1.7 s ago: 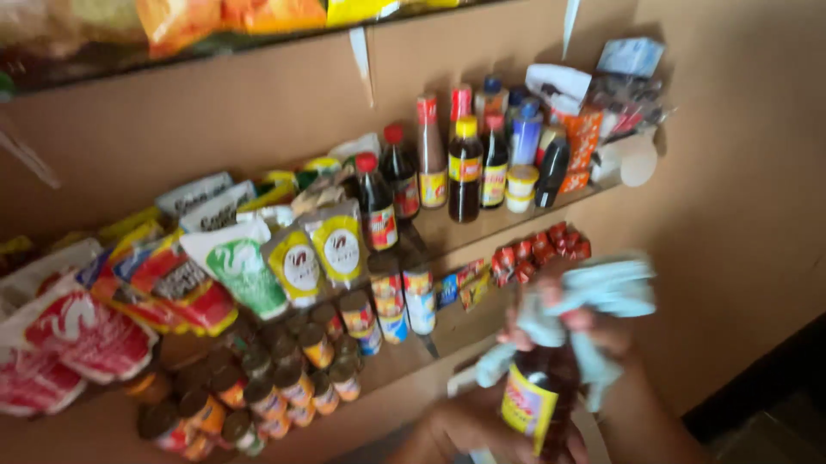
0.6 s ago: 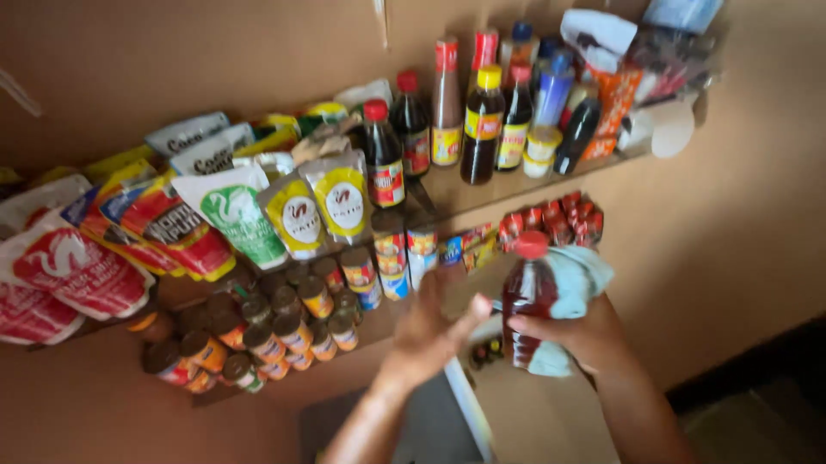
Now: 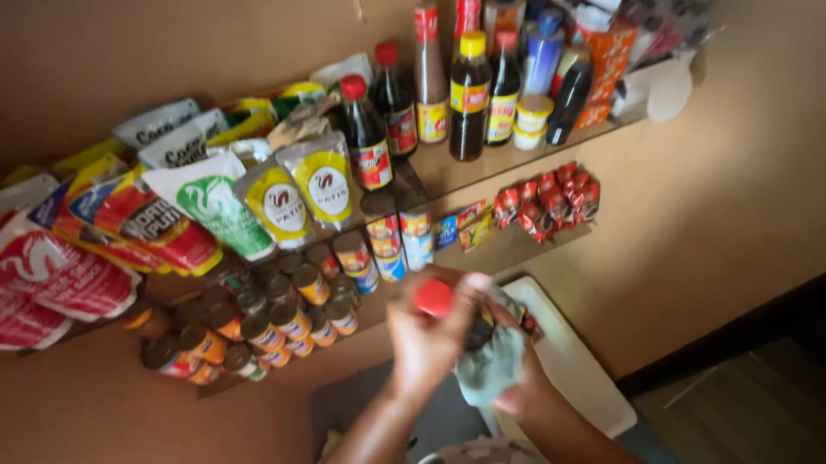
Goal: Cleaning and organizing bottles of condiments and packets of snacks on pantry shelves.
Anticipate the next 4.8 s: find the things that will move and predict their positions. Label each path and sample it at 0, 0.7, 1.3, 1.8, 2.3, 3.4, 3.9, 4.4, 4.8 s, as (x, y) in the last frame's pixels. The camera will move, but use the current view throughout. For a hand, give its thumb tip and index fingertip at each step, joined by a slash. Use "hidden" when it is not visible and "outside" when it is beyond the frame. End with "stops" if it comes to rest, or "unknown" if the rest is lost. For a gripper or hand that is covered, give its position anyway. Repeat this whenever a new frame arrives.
red-capped vinegar bottle with yellow label: (452, 322) (480, 339) (483, 312) (471, 309) (490, 281) (502, 301) (502, 292) (553, 361) (530, 354)
light blue cleaning cloth: (492, 361) (532, 342) (532, 338) (523, 324) (533, 348) (559, 339) (547, 340) (595, 310) (562, 294)
left hand: (467, 282)/(463, 289) (463, 267)/(461, 286) (497, 279)/(486, 267) (482, 287)/(475, 263) (526, 295)/(490, 244) (537, 312)/(505, 264) (528, 331)/(510, 285) (565, 385)/(536, 332) (554, 369)/(554, 357)
right hand: (488, 335)/(470, 313) (530, 346)/(473, 318) (509, 305)/(493, 293) (510, 307)/(493, 292) (532, 327)/(510, 313) (526, 336)/(522, 289) (519, 335)/(514, 309) (591, 320)/(564, 298) (545, 280)/(524, 275)

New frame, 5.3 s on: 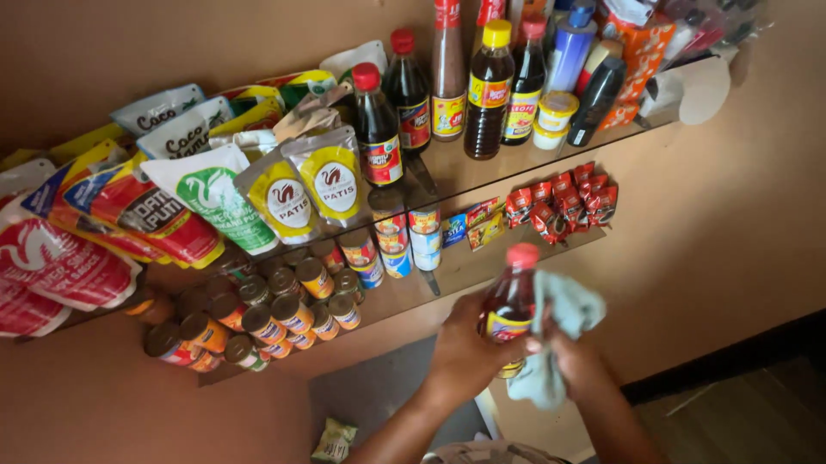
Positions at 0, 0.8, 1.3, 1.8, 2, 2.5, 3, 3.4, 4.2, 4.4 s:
red-capped vinegar bottle with yellow label: (511, 313) (474, 180) (448, 101) (453, 97) (453, 96) (453, 97) (455, 103) (454, 114) (454, 138) (454, 138)
light blue cleaning cloth: (560, 329) (545, 241) (519, 177) (521, 170) (523, 168) (519, 167) (525, 169) (565, 210) (613, 387) (582, 416)
left hand: (541, 345)/(510, 300) (517, 203)/(470, 175) (477, 129)/(425, 93) (483, 129)/(416, 91) (470, 138)/(412, 91) (473, 139)/(415, 89) (474, 149)/(414, 102) (473, 160)/(413, 121) (478, 363)/(475, 339) (471, 391)/(471, 373)
right hand: (543, 318)/(526, 304) (520, 224)/(526, 204) (500, 168)/(506, 123) (504, 158)/(500, 140) (507, 156)/(504, 134) (502, 156)/(501, 129) (511, 160)/(508, 143) (550, 197)/(551, 179) (603, 370)/(606, 365) (580, 408)/(588, 398)

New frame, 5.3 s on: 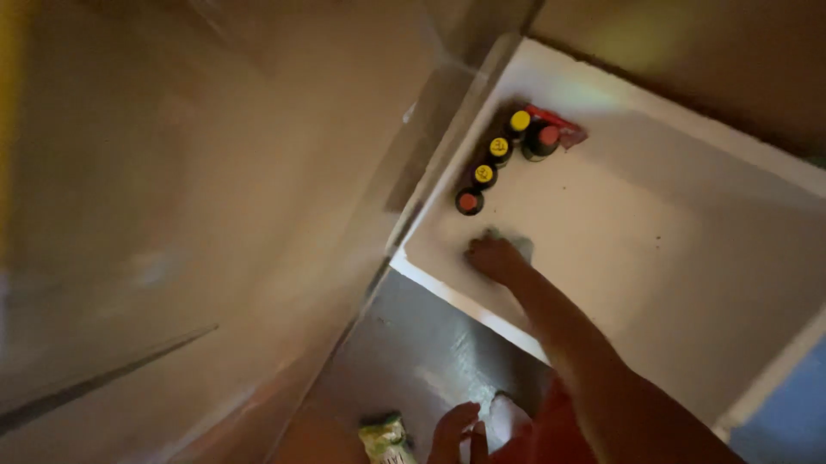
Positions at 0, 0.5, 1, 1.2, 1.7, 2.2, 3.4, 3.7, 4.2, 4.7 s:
light blue cleaning cloth: (516, 245) (555, 460) outside hidden outside outside outside hidden hidden outside
left hand: (480, 424)/(476, 401) (495, 430)/(483, 394) outside outside unknown
right hand: (483, 251)/(473, 242) (541, 438)/(547, 411) outside unknown

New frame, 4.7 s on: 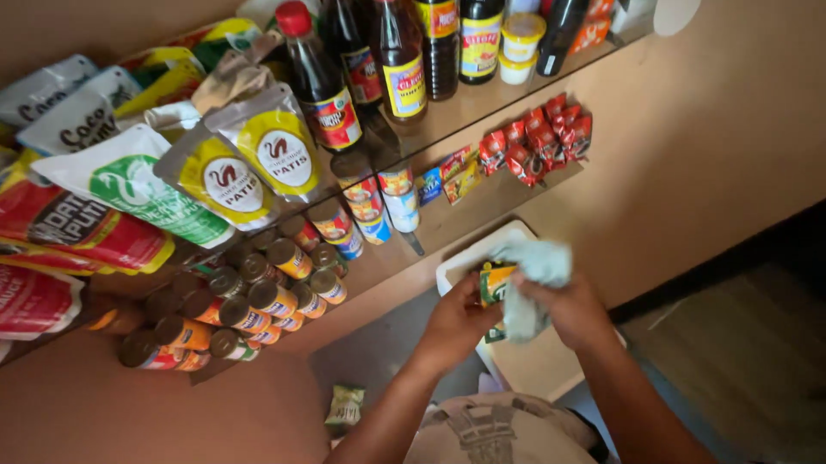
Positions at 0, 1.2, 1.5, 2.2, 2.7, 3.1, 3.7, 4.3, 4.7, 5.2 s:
light blue cleaning cloth: (532, 281) (581, 255) (526, 291) (534, 289) (537, 280) (553, 268) (545, 280) (529, 281) (535, 287) (472, 198)
green and orange Tang packet: (496, 296) (484, 290) (494, 278) (484, 261) (475, 264) (486, 276) (497, 280) (488, 290) (456, 264) (438, 211)
left hand: (505, 309)/(503, 281) (476, 291)/(474, 290) (500, 303)/(491, 271) (501, 288)/(491, 272) (491, 293)/(488, 284) (499, 303)/(494, 290) (504, 306)/(501, 293) (501, 310)/(496, 303) (456, 282)/(450, 270) (441, 224)/(433, 219)
right hand: (515, 288)/(518, 271) (559, 263)/(560, 248) (510, 296)/(509, 281) (528, 281)/(527, 258) (524, 289)/(523, 275) (544, 286)/(535, 256) (533, 281)/(534, 260) (517, 294)/(513, 261) (534, 291)/(534, 245) (477, 197)/(460, 175)

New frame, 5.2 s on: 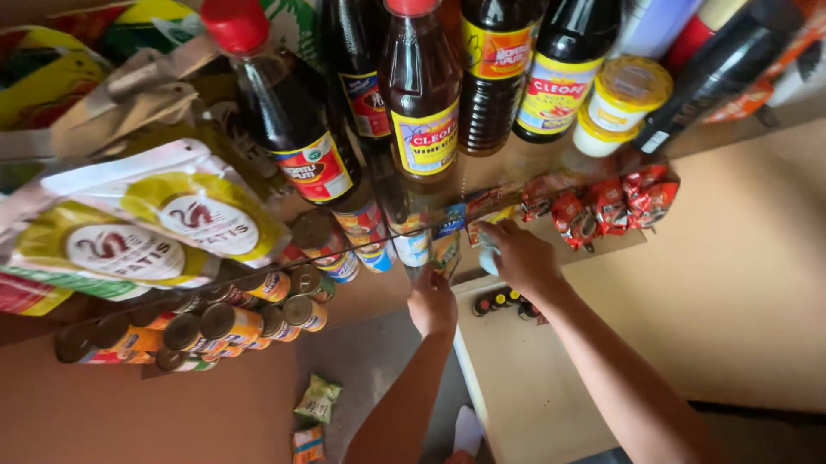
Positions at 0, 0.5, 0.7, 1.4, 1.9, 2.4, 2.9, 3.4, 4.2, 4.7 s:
light blue cleaning cloth: (489, 255) (497, 255) (500, 254) (509, 254) (562, 233) (498, 236) (502, 247) (542, 314) (516, 388) (491, 320)
green and orange Tang packet: (445, 255) (449, 222) (443, 222) (458, 211) (458, 213) (459, 210) (459, 208) (439, 221) stops
red-capped dark soy sauce bottle: (480, 307) (480, 307) (480, 307) (480, 307) (480, 307) (480, 307) (480, 307) (480, 307) (480, 307) (476, 290)
left hand: (444, 272)/(437, 263) (459, 264)/(441, 240) (458, 262)/(442, 235) (469, 248)/(452, 217) (463, 250)/(451, 215) (461, 253)/(450, 220) (464, 254)/(452, 217) (475, 267)/(461, 240) (457, 376)/(460, 363) (438, 357)/(441, 343)
right hand: (495, 255)/(481, 222) (459, 215)/(461, 205) (457, 217)/(462, 210) (512, 248)/(505, 222) (503, 221)/(497, 211) (490, 213)/(486, 194) (499, 231)/(492, 202) (533, 287)/(541, 271) (511, 389)/(522, 380) (468, 298)/(471, 297)

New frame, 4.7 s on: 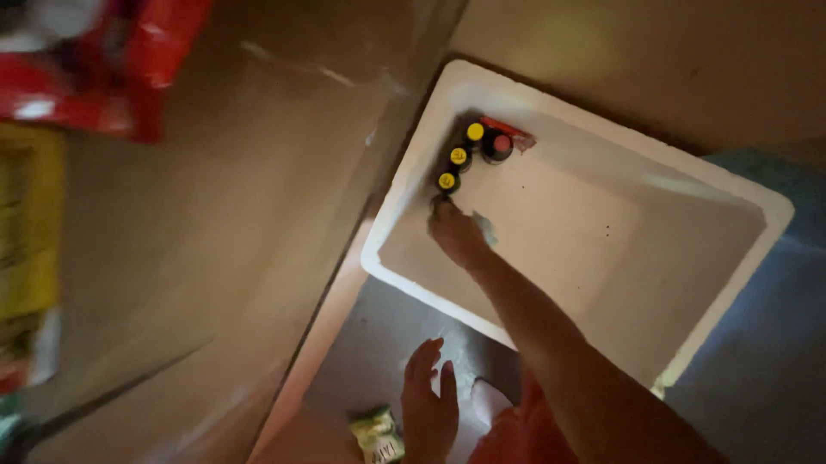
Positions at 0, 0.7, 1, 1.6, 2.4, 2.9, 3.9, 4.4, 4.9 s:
light blue cleaning cloth: (483, 228) outside outside hidden outside outside hidden hidden hidden
red-capped dark soy sauce bottle: (443, 206) outside outside hidden hidden hidden hidden hidden hidden
left hand: (448, 368)/(438, 343) outside outside unknown
right hand: (437, 232)/(440, 227) outside outside unknown

